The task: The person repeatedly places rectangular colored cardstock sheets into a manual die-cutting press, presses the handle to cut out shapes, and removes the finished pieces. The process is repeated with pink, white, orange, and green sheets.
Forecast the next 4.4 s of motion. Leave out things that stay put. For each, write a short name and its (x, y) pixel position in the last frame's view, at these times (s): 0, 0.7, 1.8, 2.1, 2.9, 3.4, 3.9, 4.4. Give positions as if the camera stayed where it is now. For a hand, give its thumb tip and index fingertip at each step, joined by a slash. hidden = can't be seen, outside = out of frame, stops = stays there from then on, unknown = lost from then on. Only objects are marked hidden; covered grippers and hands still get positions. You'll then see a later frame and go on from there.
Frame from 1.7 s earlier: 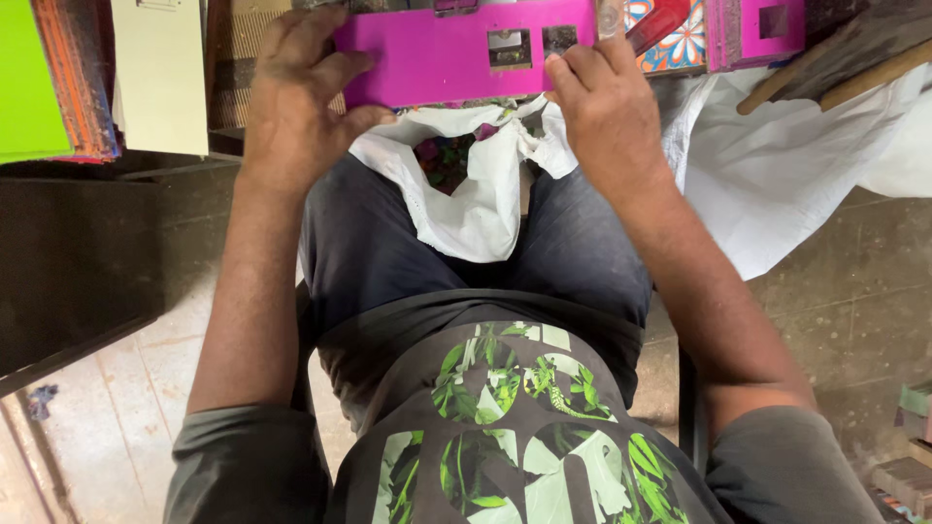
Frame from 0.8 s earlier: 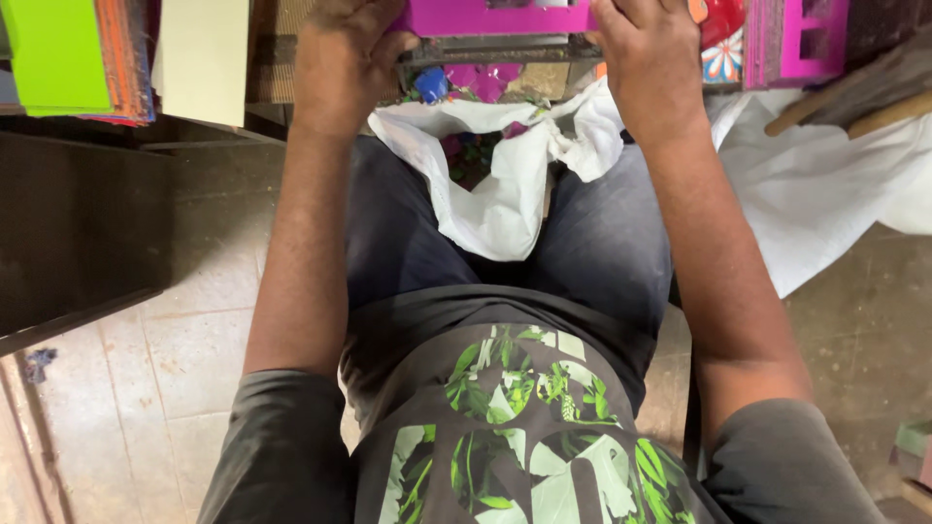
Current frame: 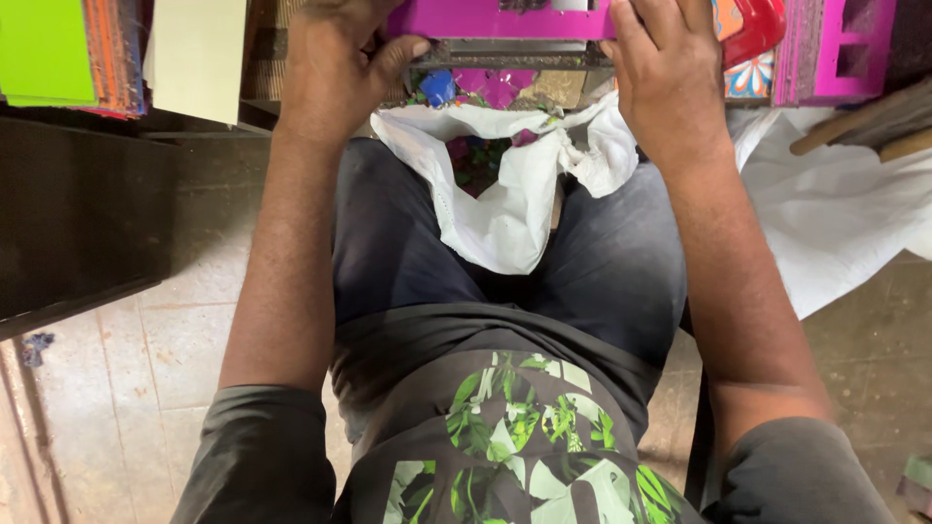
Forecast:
pink sheet with square cutouts: (498, 19) (501, 12) (522, 42) (529, 130) (834, 69) (851, 70) (875, 73) (875, 73)
cream sheet with square cutouts: (198, 58) (198, 58) (198, 58) (198, 58) (218, 17) (250, 124) (566, 195) (541, 89)
left hand: (419, 49)/outside (418, 36)/outside (421, 88)/(404, 42) (411, 181)/(396, 142) (239, 98)/(164, 52) (236, 221)/(141, 175) (442, 227)/(442, 155) (425, 128)/(409, 84)
right hand: (614, 54)/(618, 6) (612, 43)/outside (600, 97)/(608, 63) (607, 184)/(613, 148) (823, 90)/(836, 102) (835, 46)/(873, 52) (600, 223)/(611, 171) (611, 133)/(625, 96)

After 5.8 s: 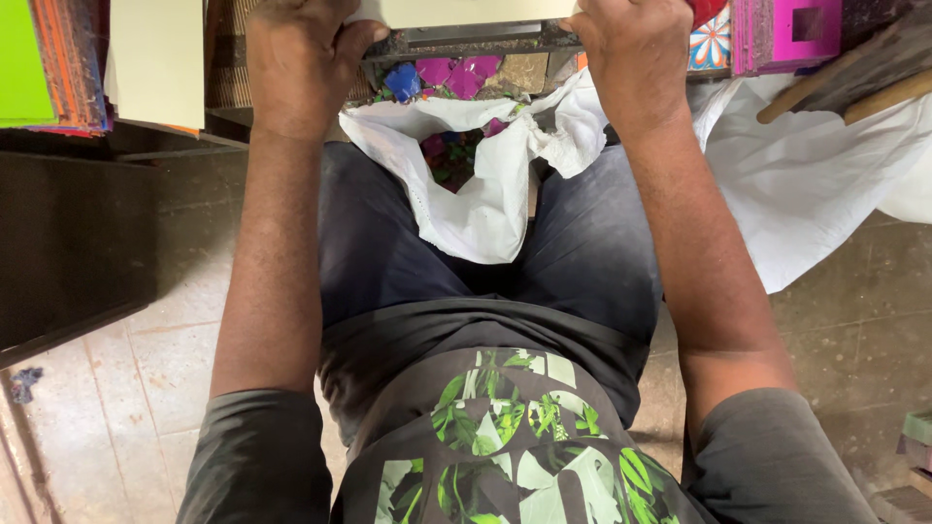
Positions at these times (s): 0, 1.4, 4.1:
cream sheet with square cutouts: (157, 61) (157, 61) (503, 165)
left hand: (381, 32)/(355, 8) (385, 27)/(360, 10) (408, 235)/(392, 161)
right hand: (575, 24)/(591, 11) (578, 20)/outside (799, 28)/(810, 15)

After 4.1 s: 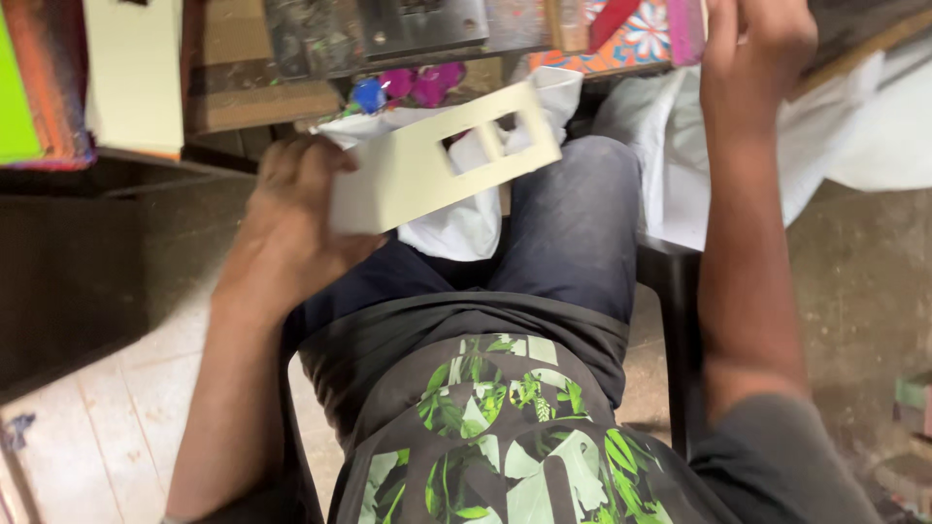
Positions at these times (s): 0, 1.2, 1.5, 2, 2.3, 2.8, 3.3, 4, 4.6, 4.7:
cream sheet with square cutouts: (441, 160) (413, 29) (416, 31) (416, 28) (431, 28) (431, 25) (403, 25) (411, 52) (751, 102) (751, 62)
cream sheet with square cutouts: (135, 73) (135, 73) (135, 73) (135, 73) (135, 73) (135, 73) (135, 73) (135, 73) (139, 48) (131, 43)
left hand: (369, 238)/(343, 167) (335, 58)/(325, 45) (342, 58)/(323, 35) (339, 54)/(317, 22) (338, 55)/(318, 23) (336, 54)/(315, 21) (337, 60)/(315, 33) (330, 116)/(307, 84) (193, 172)/(124, 164) (188, 161)/(110, 144)
right hand: (714, 16)/(722, 3) (526, 42)/(519, 23) (527, 36)/(519, 20) (521, 35)/(508, 0) (508, 95)/(507, 59) (511, 134)/(514, 112) (517, 50)/(522, 25) (516, 87)/(512, 64) (756, 211)/(771, 203) (740, 159)/(754, 158)

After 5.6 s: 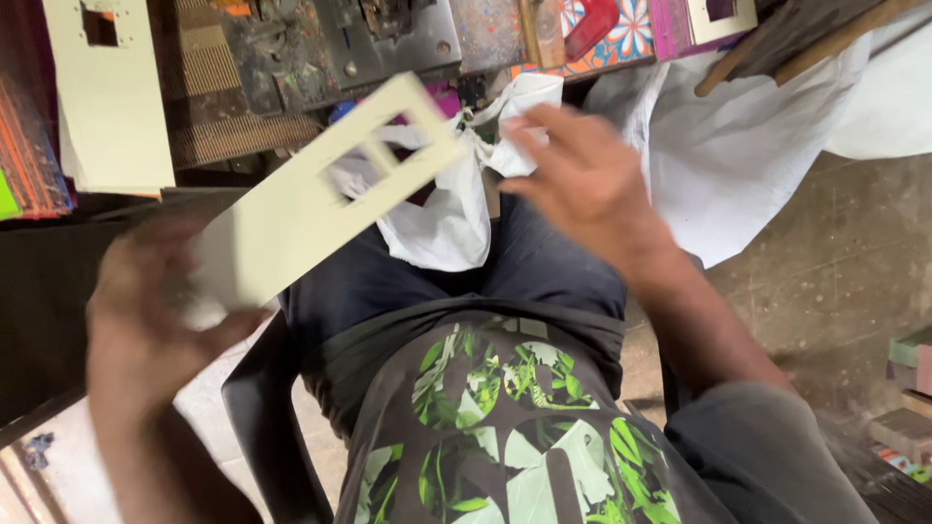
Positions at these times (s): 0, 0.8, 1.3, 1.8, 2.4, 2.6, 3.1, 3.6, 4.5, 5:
cream sheet with square cutouts: (323, 196) (410, 91) (406, 66) (396, 37) (388, 38) (395, 36) (396, 35) (391, 37) (384, 41) (492, 156)
left hand: (259, 309)/(190, 237) (340, 162)/(301, 115) (303, 134)/(304, 107) (289, 76)/(292, 57) (290, 79)/(293, 45) (292, 77)/(294, 45) (296, 76)/(293, 47) (295, 75)/(290, 42) (295, 81)/(289, 50) (261, 148)/(189, 108)
right hand: (523, 181)/(527, 134) (501, 123)/(498, 84) (502, 104)/(500, 69) (506, 42)/(513, 44) (501, 41)/(507, 28) (501, 46)/(507, 27) (501, 44)/(504, 20) (499, 45)/(489, 3) (497, 46)/(494, 20) (599, 179)/(594, 147)

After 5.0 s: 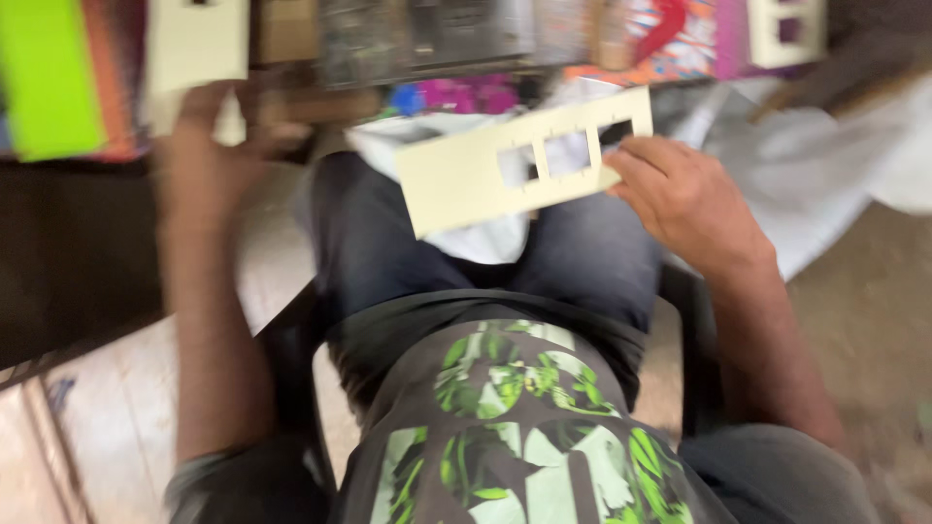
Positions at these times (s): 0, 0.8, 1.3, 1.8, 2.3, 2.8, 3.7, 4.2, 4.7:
cream sheet with square cutouts: (524, 162) (752, 35) (755, 35) stops
cream sheet with square cutouts: (198, 58) (166, 50) (197, 127) (301, 176) (455, 156) (459, 103) (469, 86) (476, 83) (472, 96)
left hand: (299, 136)/(234, 92) (196, 168)/(116, 128) (187, 262)/(109, 244) (249, 301)/(155, 276) (365, 231)/(315, 179) (373, 162)/(342, 121) (386, 152)/(358, 105) (391, 157)/(365, 110) (397, 150)/(372, 107)
right hand: (626, 193)/(625, 161) (734, 61)/(748, 73) (726, 36)/(738, 41) (743, 21)/(752, 35) (575, 166)/(580, 121) (552, 131)/(557, 102) unknown

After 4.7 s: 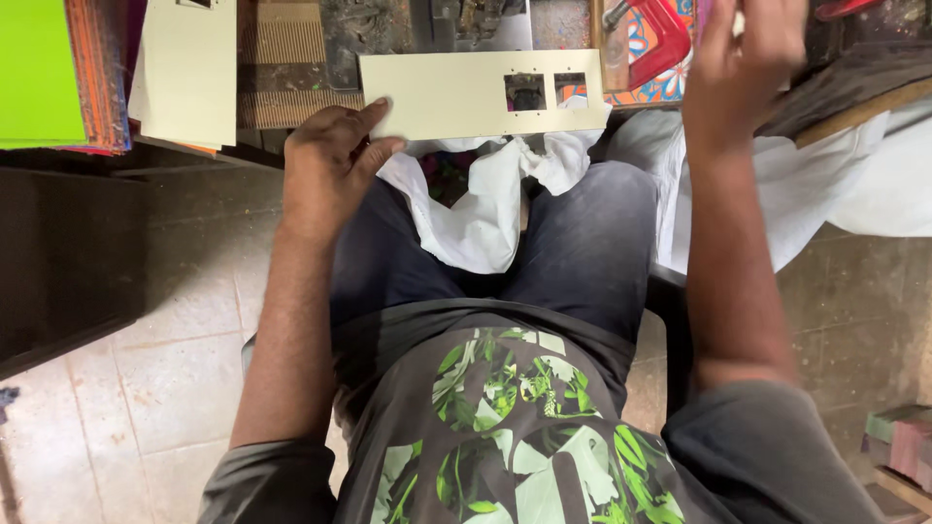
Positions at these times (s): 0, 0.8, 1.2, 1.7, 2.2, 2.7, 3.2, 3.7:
cream sheet with square cutouts: (482, 95) (469, 74) (460, 39) stops
left hand: (403, 145)/(380, 100) (385, 122)/(370, 81) (374, 67)/(367, 22) stops

